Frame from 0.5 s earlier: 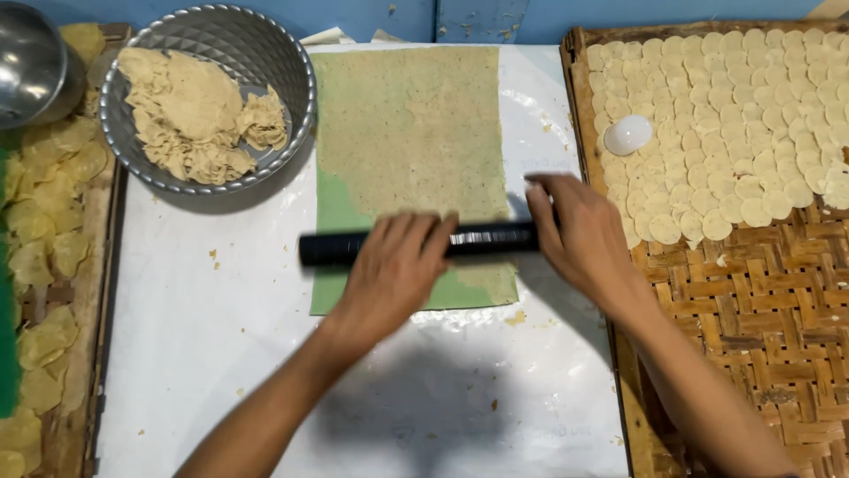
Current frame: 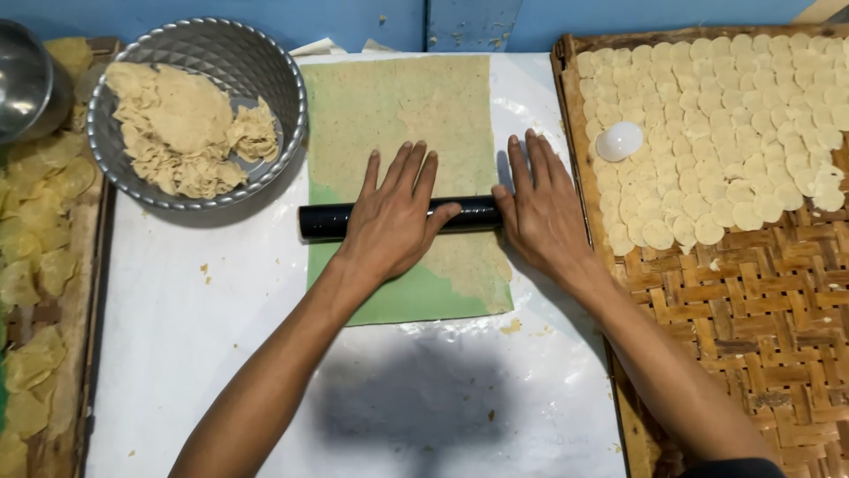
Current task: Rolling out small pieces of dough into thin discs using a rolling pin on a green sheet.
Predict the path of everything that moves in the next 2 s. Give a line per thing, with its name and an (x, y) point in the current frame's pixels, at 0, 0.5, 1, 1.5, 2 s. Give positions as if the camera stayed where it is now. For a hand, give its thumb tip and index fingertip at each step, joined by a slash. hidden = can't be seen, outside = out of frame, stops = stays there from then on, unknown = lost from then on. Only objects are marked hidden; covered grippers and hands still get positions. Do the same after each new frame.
black rolling pin: (427, 215) (434, 269) (433, 281) (424, 257) (435, 340)
left hand: (461, 207)/(435, 157) (443, 295)/(445, 262) (452, 303)/(454, 263) (468, 282)/(437, 213) (461, 371)/(452, 340)
right hand: (495, 183)/(511, 139) (522, 318)/(527, 262) (528, 206)/(516, 188) (485, 220)/(502, 175) (523, 399)/(530, 329)

